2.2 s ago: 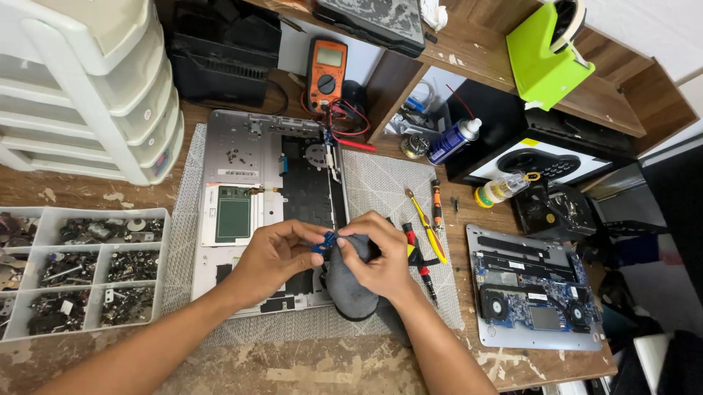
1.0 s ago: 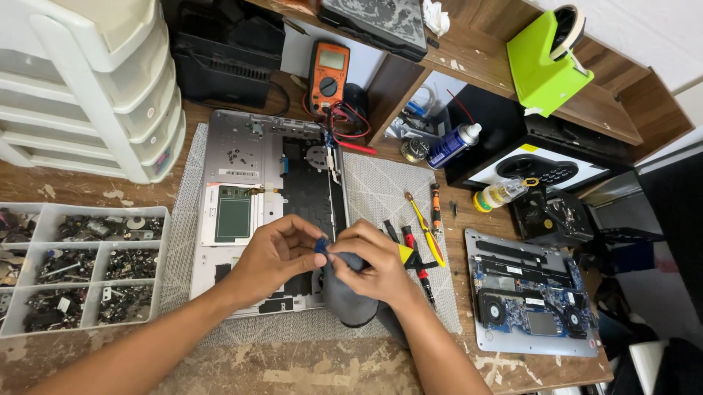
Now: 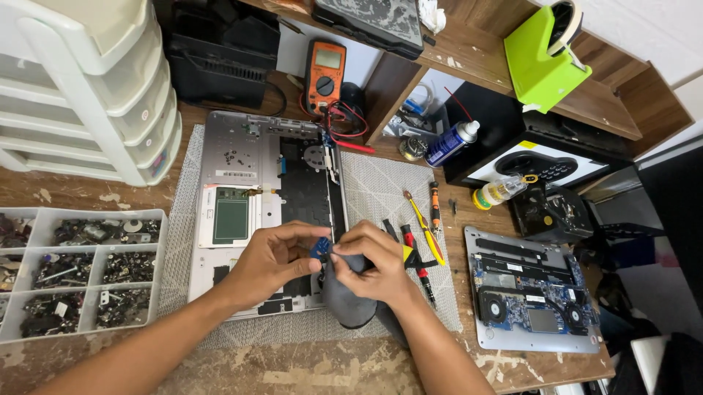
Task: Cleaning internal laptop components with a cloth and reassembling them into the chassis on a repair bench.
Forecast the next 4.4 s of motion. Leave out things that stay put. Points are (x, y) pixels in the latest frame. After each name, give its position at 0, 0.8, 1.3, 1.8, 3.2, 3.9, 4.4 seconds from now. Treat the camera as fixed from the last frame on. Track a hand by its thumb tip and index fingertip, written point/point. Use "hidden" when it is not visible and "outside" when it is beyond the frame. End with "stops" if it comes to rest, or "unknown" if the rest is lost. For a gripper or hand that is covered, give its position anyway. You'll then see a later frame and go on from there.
small blue circuit board: (321, 248) (323, 246) (322, 246) (321, 247) (329, 237) (324, 232) (323, 241)
left hand: (325, 264)/(330, 232) (327, 271)/(327, 230) (324, 271)/(323, 230) (325, 271)/(323, 231) (309, 241)/(330, 227) (310, 244)/(325, 223) (324, 265)/(325, 221)
right hand: (329, 253)/(332, 253) (333, 241)/(333, 239) (325, 262)/(328, 260) (324, 264)/(327, 265) (345, 229)/(348, 227) (338, 237)/(341, 235) (326, 250)/(326, 248)

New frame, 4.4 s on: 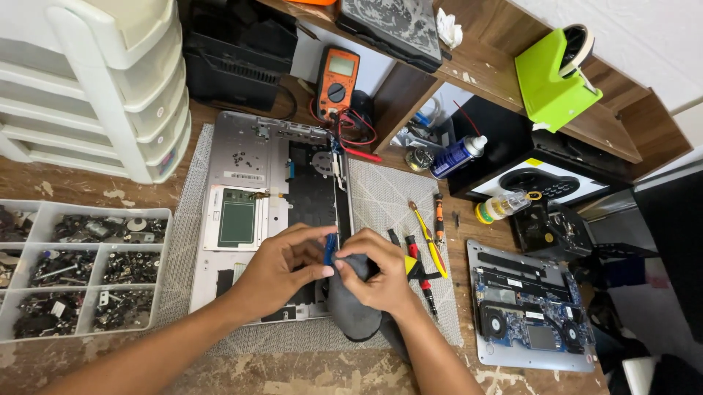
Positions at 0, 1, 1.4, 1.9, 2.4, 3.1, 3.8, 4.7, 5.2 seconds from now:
small blue circuit board: (330, 249) (328, 250) (325, 254) (328, 250) (331, 258) (336, 264) (335, 258) (339, 269) (335, 265)
gray and yellow microfiber cloth: (356, 300) (358, 300) (357, 301) (358, 301) (362, 303) (371, 307) (377, 305) (375, 307) (415, 280)
left hand: (330, 274)/(332, 229) (332, 276)/(332, 234) (331, 278)/(331, 238) (335, 279)/(333, 236) (334, 283)/(337, 241) (337, 292)/(343, 252) (333, 285)/(339, 240) (337, 295)/(345, 254) (330, 291)/(339, 248)
right hand: (334, 259)/(334, 256) (330, 258)/(332, 256) (333, 265)/(333, 261) (329, 269)/(338, 255) (336, 267)/(335, 263) (342, 276)/(343, 274) (353, 273)/(356, 268) (346, 278)/(348, 277) (467, 249)/(473, 248)

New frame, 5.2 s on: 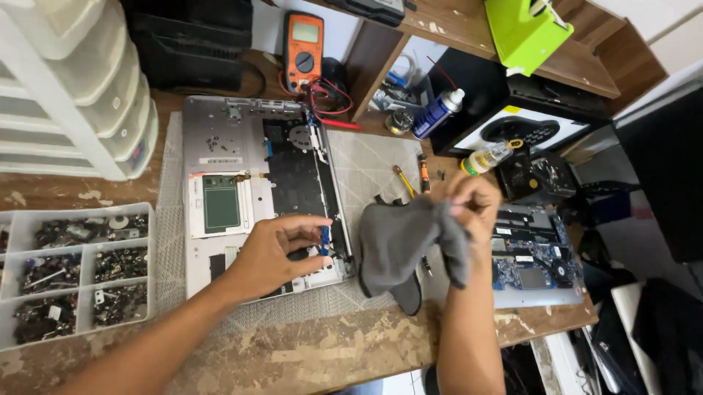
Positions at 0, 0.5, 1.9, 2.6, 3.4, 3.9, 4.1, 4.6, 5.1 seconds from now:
small blue circuit board: (325, 239) (323, 234) (322, 226) (327, 223) (315, 229) (316, 227) (317, 226) (341, 225) (335, 222)
gray and yellow microfiber cloth: (406, 244) (487, 223) (441, 210) (441, 210) (441, 210) (433, 214) (433, 214) (412, 207) (381, 218)
left hand: (324, 265)/(328, 222) (325, 263)/(324, 219) (324, 246)/(328, 207) (322, 241)/(327, 224) (318, 235)/(327, 229) (317, 235)/(324, 227) (317, 237)/(322, 228) (343, 230)/(347, 221) (338, 242)/(336, 215)
right hand: (452, 207)/(458, 204) (561, 168)/(567, 160) (332, 227)/(328, 216) (331, 230)/(334, 228) (356, 208)/(361, 197) (453, 204)/(462, 225) (465, 210)/(475, 236) (404, 210)/(414, 207) (355, 231)/(348, 229)

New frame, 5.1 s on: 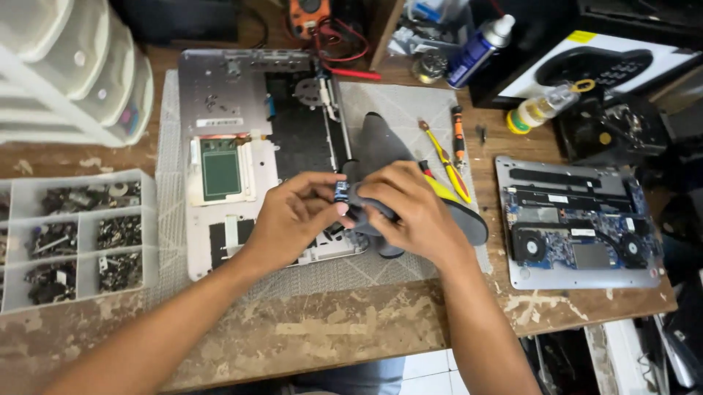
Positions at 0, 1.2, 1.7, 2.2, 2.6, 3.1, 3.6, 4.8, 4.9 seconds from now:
small blue circuit board: (342, 191) (343, 198) (346, 202) (357, 213) (347, 197) (348, 200) (349, 203) (345, 198) (345, 196)
left hand: (345, 214)/(345, 182) (346, 219)/(351, 190) (346, 222)/(351, 191) (355, 235)/(360, 202) (345, 216)/(350, 186) (350, 220)/(353, 189) (350, 225)/(354, 195) (345, 218)/(350, 184) (345, 218)/(349, 185)
right hand: (365, 201)/(357, 198) (355, 202)/(372, 199) (355, 208)/(381, 192) (363, 207)/(375, 190) (359, 208)/(358, 193) (357, 208)/(358, 205) (357, 208)/(362, 203) (358, 204)/(354, 196) (357, 204)/(356, 198)

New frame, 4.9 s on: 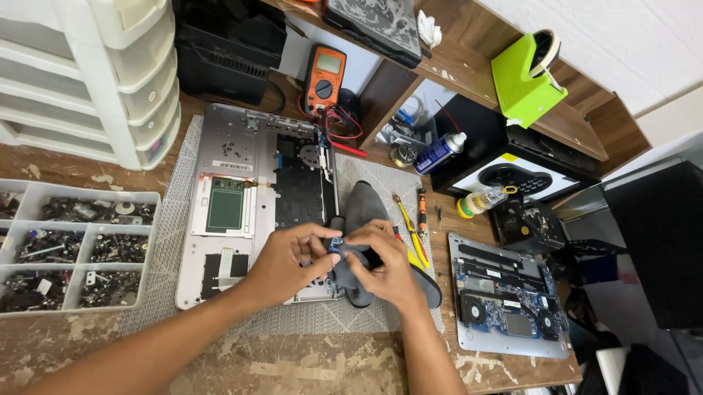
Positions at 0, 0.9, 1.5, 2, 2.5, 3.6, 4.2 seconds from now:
small blue circuit board: (335, 244) (336, 247) (344, 257) (333, 242) (334, 246) (339, 247) (334, 239)
left hand: (333, 262)/(339, 235) (335, 265)/(341, 238) (338, 273)/(347, 248) (330, 259)/(336, 233) (333, 263)/(338, 237) (333, 261)/(342, 232) (325, 254)/(335, 228)
right hand: (344, 252)/(344, 246) (338, 250)/(342, 261) (337, 257)/(343, 252) (342, 256)/(343, 246) (338, 253)/(345, 249) (343, 253)/(346, 236) (347, 249)/(345, 242)

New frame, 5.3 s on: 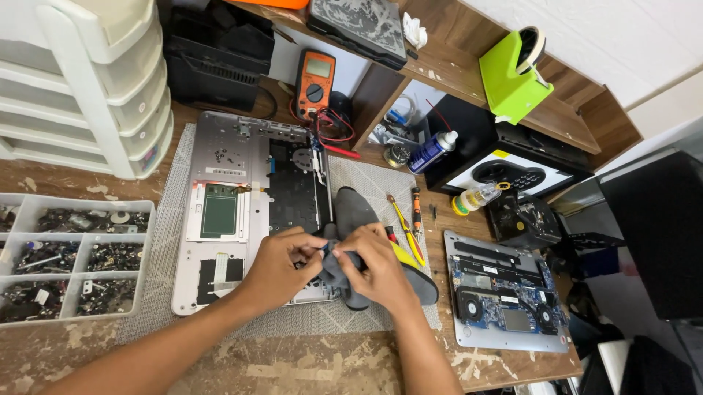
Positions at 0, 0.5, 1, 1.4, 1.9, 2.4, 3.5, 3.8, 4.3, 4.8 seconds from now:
left hand: (320, 257)/(329, 245) (320, 255)/(330, 243) (319, 254)/(329, 241) (318, 250)/(326, 239) (318, 249)/(325, 236) (320, 253)/(331, 241) (322, 257)/(335, 245) (320, 253)/(331, 241) (323, 256)/(334, 244) (319, 249)/(330, 230)
right hand: (336, 253)/(334, 255) (334, 251)/(330, 251) (333, 250)/(329, 248) (339, 251)/(335, 252) (354, 241)/(354, 237) (349, 236)/(347, 234) (350, 248)/(351, 238) (366, 238)/(366, 228) (347, 248)/(348, 246) (349, 246)/(354, 224)

